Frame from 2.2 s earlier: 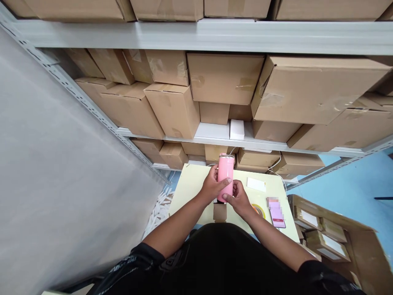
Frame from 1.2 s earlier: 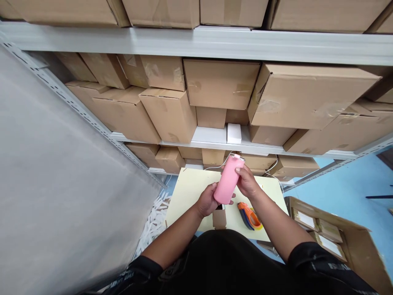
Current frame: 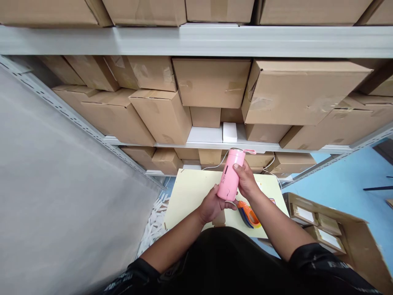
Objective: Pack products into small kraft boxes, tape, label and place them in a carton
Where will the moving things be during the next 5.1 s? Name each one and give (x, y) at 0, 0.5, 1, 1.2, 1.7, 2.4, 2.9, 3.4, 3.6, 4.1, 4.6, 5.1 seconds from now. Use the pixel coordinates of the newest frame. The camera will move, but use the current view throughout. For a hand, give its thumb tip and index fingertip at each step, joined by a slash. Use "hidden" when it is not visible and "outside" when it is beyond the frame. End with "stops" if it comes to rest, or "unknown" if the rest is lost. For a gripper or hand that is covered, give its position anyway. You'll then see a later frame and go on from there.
pink bottle: (231, 175) (231, 176) (231, 176) (228, 175) (227, 186) (228, 188) (228, 188) (228, 188) (232, 189) (229, 195) (225, 197) (222, 195)
small green and white product box: (219, 218) (219, 218) (219, 218) (219, 218) (219, 218) (219, 218) (215, 205) (218, 205) (219, 201) (221, 204) (218, 202) (222, 198)
left hand: (216, 182)/(234, 187) (224, 184)/(227, 179) (217, 180)/(227, 180) (231, 194)/(229, 180) (232, 202)/(230, 183) (220, 201)/(217, 186) (218, 205)/(218, 194) (218, 205)/(219, 193) (219, 207)/(219, 192) (221, 210)/(219, 193) stops
right hand: (234, 163)/(234, 160) (234, 159)/(230, 166) (235, 162)/(230, 168) (230, 165)/(233, 162) (227, 179)/(229, 166) (232, 181)/(235, 172) (235, 179)/(237, 172) (237, 182)/(238, 175) (239, 185)/(242, 177) (230, 202)/(233, 184) (225, 203)/(224, 189) (234, 198)/(231, 190)

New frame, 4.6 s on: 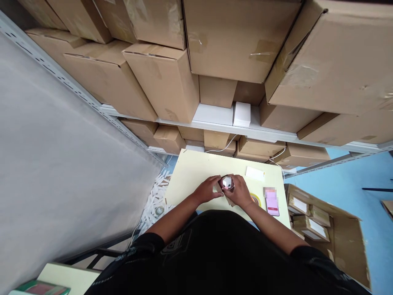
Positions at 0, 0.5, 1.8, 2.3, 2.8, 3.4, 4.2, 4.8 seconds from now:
small green and white product box: (220, 188) (225, 185) (226, 181) (225, 182) (223, 179) (210, 178) (188, 154) (191, 154)
left hand: (223, 196)/(223, 178) (222, 195)/(222, 177) (221, 176)/(223, 176) (220, 176)/(222, 177) (219, 175)/(220, 173) (205, 186)/(204, 177) (185, 163)/(185, 157) (176, 180)/(173, 175)
right hand: (226, 189)/(227, 175) (236, 185)/(234, 176) (228, 183)/(228, 181) (227, 183)/(230, 180) (228, 181)/(229, 177) (215, 185)/(215, 177) (193, 162)/(192, 156) (207, 179)/(206, 176)

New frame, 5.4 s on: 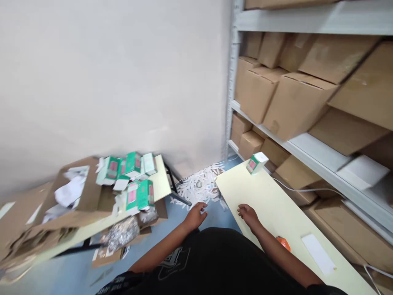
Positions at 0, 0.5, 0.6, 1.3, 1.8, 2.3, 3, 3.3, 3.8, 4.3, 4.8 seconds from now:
kraft shipping box: (21, 215) (21, 215) (21, 215) (21, 215) outside (18, 216) (175, 211) (229, 211) (256, 195) (258, 202) (263, 203)
left hand: (206, 213)/(207, 208) (144, 249)/(147, 242) (133, 254)/(136, 247) (3, 267)/(10, 267) outside outside (137, 217)/(146, 200) (196, 210)/(204, 190) (238, 171)/(246, 171) (250, 187)/(258, 179) (254, 184)/(257, 186)
right hand: (239, 209)/(238, 207) (185, 216)/(188, 214) (176, 218)/(179, 216) (112, 208)/(117, 207) (105, 202)/(110, 201) (60, 210)/(76, 204) (193, 232)/(202, 223) (253, 238)/(256, 228) (262, 221)/(272, 220) (277, 222)/(273, 231) (281, 222)/(278, 225)

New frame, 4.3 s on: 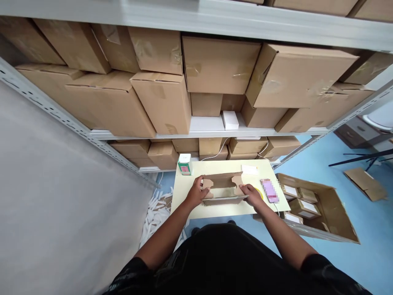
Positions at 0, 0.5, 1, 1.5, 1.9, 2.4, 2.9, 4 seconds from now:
orange and blue tape dispenser: (260, 194) (260, 194) (260, 194) (260, 194) (250, 193) (252, 183) (233, 179) (230, 180)
left hand: (209, 187)/(205, 176) (210, 184)/(211, 181) (209, 180)/(208, 181) (221, 184)/(221, 177) (221, 185)/(221, 178) (222, 186)/(222, 185) (215, 173)/(219, 177) (217, 173)/(217, 177)
right hand: (240, 185)/(244, 192) (239, 181)/(240, 184) (243, 181)/(239, 185) (242, 181)/(240, 185) (250, 202)/(249, 199) (256, 183)/(257, 189) (234, 176)/(239, 181) (232, 179)/(238, 182)

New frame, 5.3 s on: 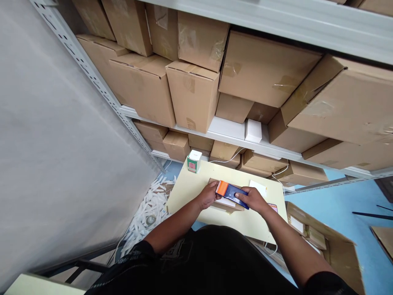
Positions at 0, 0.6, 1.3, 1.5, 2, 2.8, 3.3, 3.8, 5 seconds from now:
kraft shipping box: (225, 202) (225, 202) (225, 202) (226, 205) (225, 204) (230, 195) (235, 195) (226, 197) (228, 195)
orange and blue tape dispenser: (232, 193) (230, 193) (228, 194) (227, 192) (227, 192) (260, 198) (268, 206) hidden (256, 208)
left hand: (223, 182)/(223, 186) (219, 185)/(216, 189) (205, 188)/(204, 190) (208, 190)/(208, 192) (207, 195)/(208, 184) (218, 205)/(221, 180) (218, 204)/(221, 180) (212, 204)/(213, 181) (208, 194)/(207, 185)
right hand: (235, 194)/(240, 199) (231, 193)/(238, 198) (230, 193)/(241, 196) (228, 192)/(241, 196) (228, 191)/(238, 196) (259, 196)/(266, 202) (264, 203)/(273, 208) unknown

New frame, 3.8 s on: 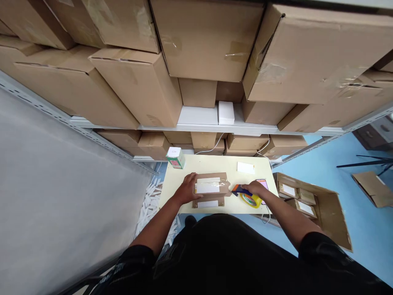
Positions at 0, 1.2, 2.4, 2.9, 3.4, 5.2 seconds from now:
kraft shipping box: (211, 188) (211, 186) (213, 188) (213, 197) (213, 197) hidden
left hand: (201, 197)/(199, 174) (194, 189)/(193, 181) (194, 191)/(191, 192) (199, 207)/(194, 193) (191, 201)/(192, 194) unknown

